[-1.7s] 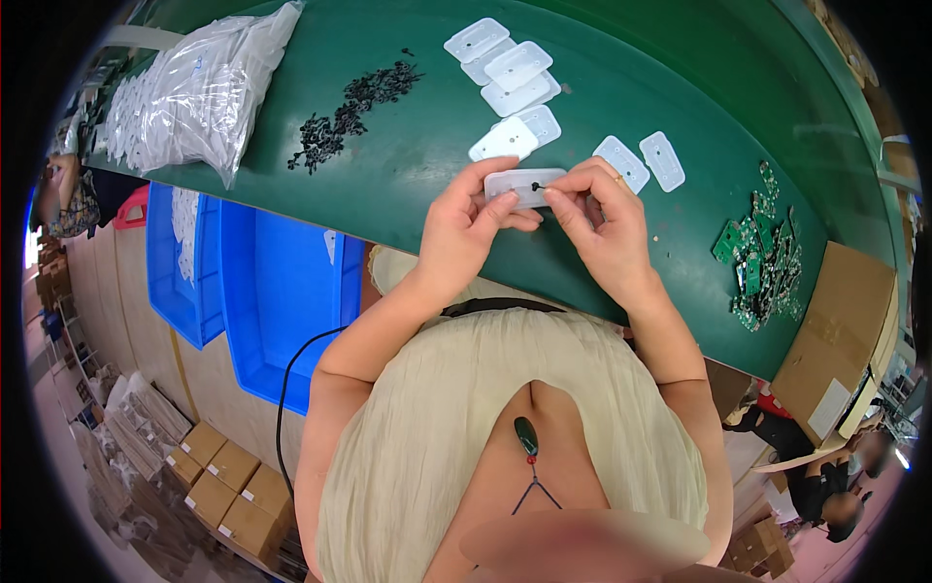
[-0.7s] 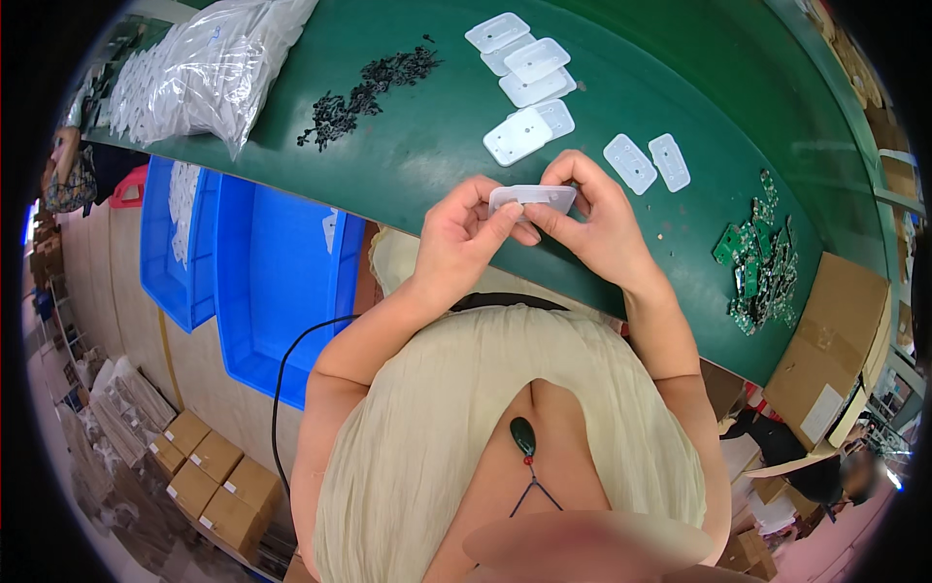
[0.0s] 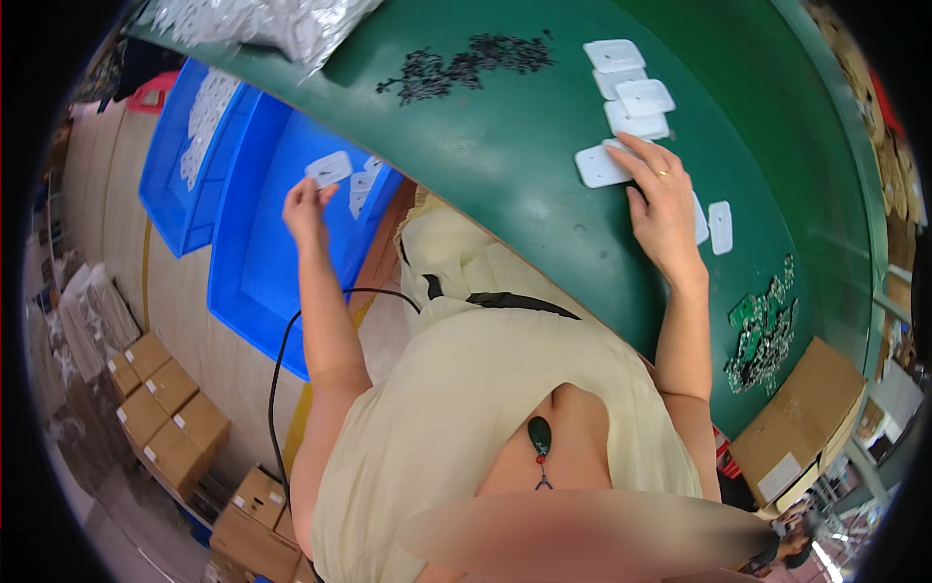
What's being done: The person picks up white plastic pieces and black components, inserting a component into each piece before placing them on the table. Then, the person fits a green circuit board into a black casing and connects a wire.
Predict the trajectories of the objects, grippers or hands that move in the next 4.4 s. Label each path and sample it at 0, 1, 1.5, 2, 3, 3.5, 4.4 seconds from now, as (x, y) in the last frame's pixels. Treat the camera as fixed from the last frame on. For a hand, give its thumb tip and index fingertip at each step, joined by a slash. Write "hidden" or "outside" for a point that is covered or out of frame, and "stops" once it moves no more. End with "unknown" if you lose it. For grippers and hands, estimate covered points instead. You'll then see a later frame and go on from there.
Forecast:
white plastic piece: (329, 169) (359, 202) stops
white plastic piece: (606, 163) (468, 153) (471, 145) (500, 143) (581, 164) (580, 165) (305, 164)
small black component: hidden hidden hidden (563, 59) (585, 186) (576, 180) (301, 170)
left hand: (311, 178)/(312, 177) (446, 166)/(447, 143) (445, 139)/(465, 132) (498, 145)/(499, 114) (581, 186)/(587, 162) (572, 187)/(575, 180) (296, 181)/(297, 174)
right hand: (637, 187)/(621, 149) (502, 159)/(504, 137) (555, 34)/(562, 24) (576, 59)/(566, 51) (599, 190)/(613, 187) (585, 186)/(600, 186) (569, 88)/(569, 76)

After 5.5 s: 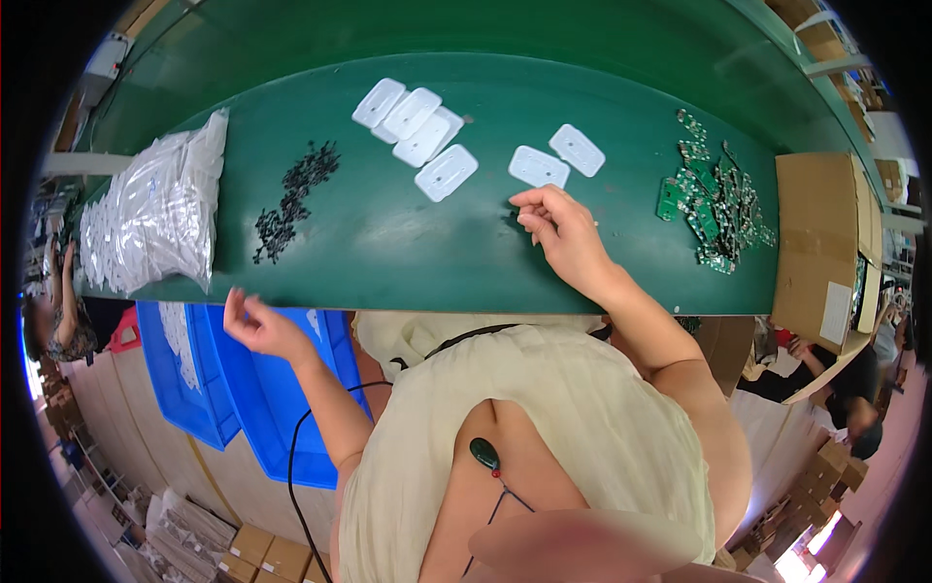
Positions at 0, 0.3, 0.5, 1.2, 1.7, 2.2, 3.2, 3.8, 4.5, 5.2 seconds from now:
white plastic piece: (539, 168) (542, 175) (538, 178) (497, 229) (455, 248) (423, 221) (422, 248) (258, 335) hidden hidden
small black component: (514, 214) (568, 205) (589, 204) (505, 202) (453, 217) (430, 226) (418, 255) (261, 336) hidden hidden
left hand: (256, 296)/(241, 289) (518, 191)/(540, 157) (524, 188)/(551, 148) (500, 215)/(498, 201) (450, 231)/(449, 219) (421, 232)/(424, 215) (408, 256)/(416, 240) (261, 347)/(258, 342) (298, 326)/(297, 330) (388, 112)/(366, 96)
right hand: (524, 212)/(520, 204) (578, 203)/(578, 199) (596, 208)/(594, 197) (518, 202)/(514, 178) (465, 214)/(464, 206) (445, 227)/(456, 222) (429, 252)/(438, 231) (363, 142)/(347, 134) (408, 163)/(405, 156) (490, 178)/(498, 178)

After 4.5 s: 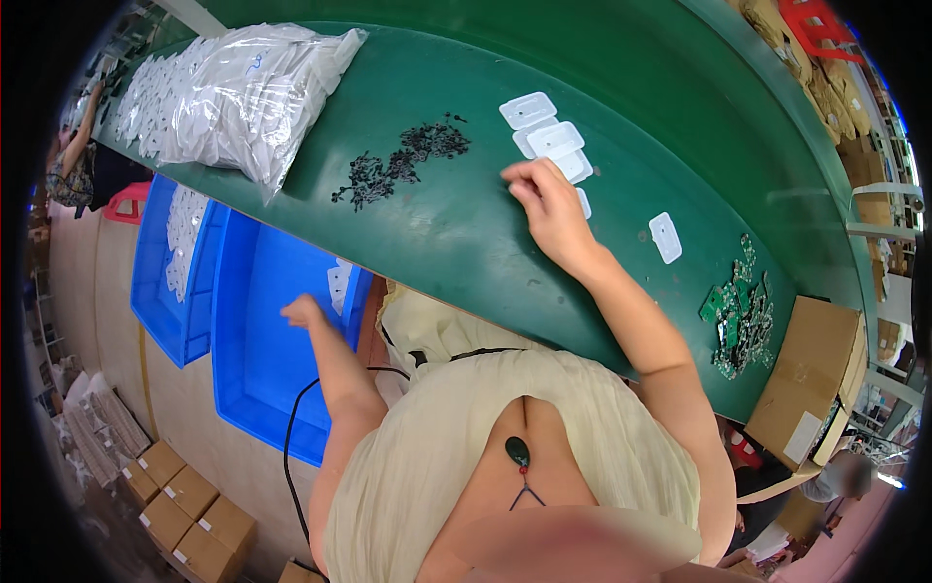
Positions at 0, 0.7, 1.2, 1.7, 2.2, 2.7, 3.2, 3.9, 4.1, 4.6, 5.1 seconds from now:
white plastic piece: (527, 109) (499, 114) (514, 119) (568, 214) (556, 215) (539, 252) (254, 287) hidden hidden hidden hidden
small black component: hidden (581, 226) (579, 216) (561, 222) (546, 226) (529, 258) (258, 288) hidden hidden hidden hidden
small black component: hidden hidden hidden hidden hidden hidden hidden (483, 156) (511, 223) (573, 323) (667, 281)
left hand: (299, 297)/(295, 300) (495, 122)/(479, 98) (510, 131)/(496, 104) (552, 219)/(554, 215) (551, 234)/(546, 229) (521, 258)/(521, 256) (248, 301)/(252, 290) (321, 320)/(325, 314) (314, 328)/(312, 327) (567, 328)/(572, 317) (663, 283)/(655, 261)
right hand: (516, 183)/(516, 175) (586, 227)/(591, 228) (591, 221)/(595, 220) (572, 227)/(584, 225) (554, 232)/(567, 233) (537, 260)/(553, 238) (449, 118)/(447, 109) (486, 153)/(484, 142) (519, 220)/(516, 205) (588, 327)/(595, 295) (672, 288)/(671, 288)

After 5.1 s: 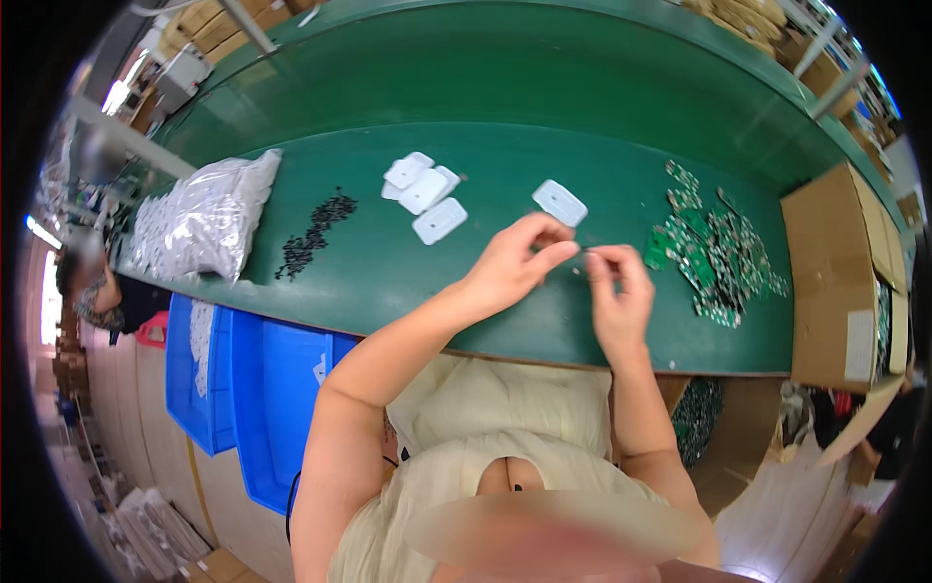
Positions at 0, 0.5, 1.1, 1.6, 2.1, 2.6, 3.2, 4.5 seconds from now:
white plastic piece: (559, 203) (559, 204) (469, 263) (439, 283) (403, 309) (290, 373) (338, 377) hidden
white plastic piece: (440, 220) (440, 220) (440, 220) (440, 220) (440, 220) (440, 220) (456, 237) (297, 327)
small black component: (584, 251) (597, 250) (464, 274) (436, 290) (394, 316) (290, 376) hidden hidden
left hand: (573, 251)/(567, 236) (554, 206)/(537, 180) (465, 285)/(463, 284) (432, 296)/(436, 302) (389, 320)/(401, 322) (279, 380)/(280, 375) (337, 382)/(335, 381) (290, 331)/(296, 331)
right hand: (593, 256)/(594, 257) (605, 256)/(607, 259) (481, 277)/(489, 273) (451, 286)/(465, 281) (400, 317)/(414, 300) (458, 217)/(468, 182) (490, 241)/(483, 210) (295, 261)/(296, 254)

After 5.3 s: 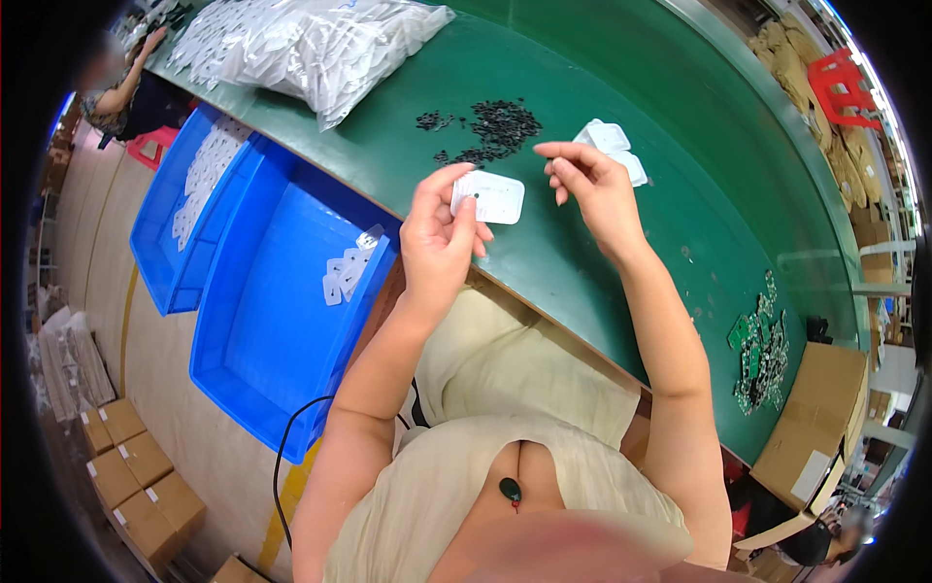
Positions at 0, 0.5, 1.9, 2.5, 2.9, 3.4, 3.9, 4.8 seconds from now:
white plastic piece: (488, 197) (576, 245) (560, 239) (534, 256) (518, 250) (409, 240) (346, 270) hidden
small black component: (550, 160) (576, 238) (557, 253) (526, 260) (511, 256) (404, 242) hidden hidden
left hand: (474, 199)/(476, 175) (566, 242)/(577, 233) (546, 250)/(541, 248) (520, 259)/(516, 254) (502, 255)/(501, 250) (380, 239)/(401, 227) (346, 262)/(351, 264) (507, 159)/(521, 124)
right hand: (557, 159)/(543, 150) (590, 240)/(593, 226) (589, 244)/(612, 235) (535, 261)/(549, 247) (518, 254)/(527, 247) (472, 231)/(471, 215) (447, 175)/(464, 158) (561, 178)/(567, 173)

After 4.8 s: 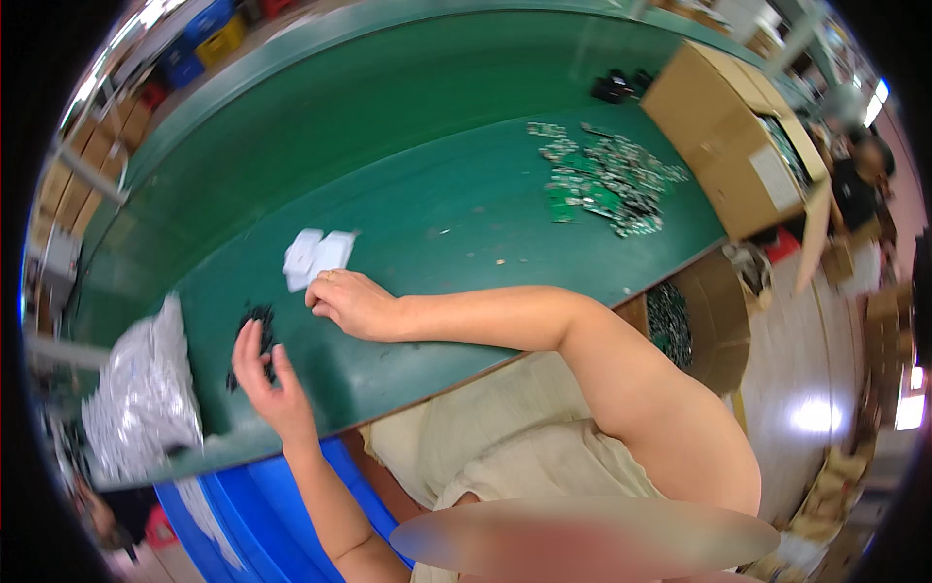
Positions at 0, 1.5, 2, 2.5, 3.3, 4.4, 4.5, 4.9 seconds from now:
white plastic piece: (332, 254) (365, 313) (363, 330) (350, 358) (278, 453) hidden hidden hidden
small black component: hidden (369, 331) (368, 343) (352, 368) (281, 457) hidden hidden hidden
left hand: (273, 353)/(252, 329) (371, 338)/(364, 325) (369, 355)/(362, 350) (353, 378)/(350, 382) (276, 472)/(277, 458) (281, 490)/(274, 491) (259, 480)/(249, 480) (285, 292)/(273, 281)
right hand: (319, 307)/(317, 301) (383, 327)/(389, 317) (375, 343)/(386, 334) (355, 343)/(361, 318) (317, 357)/(309, 345) (267, 376)/(259, 379) (267, 377)/(262, 377) (362, 295)/(364, 286)

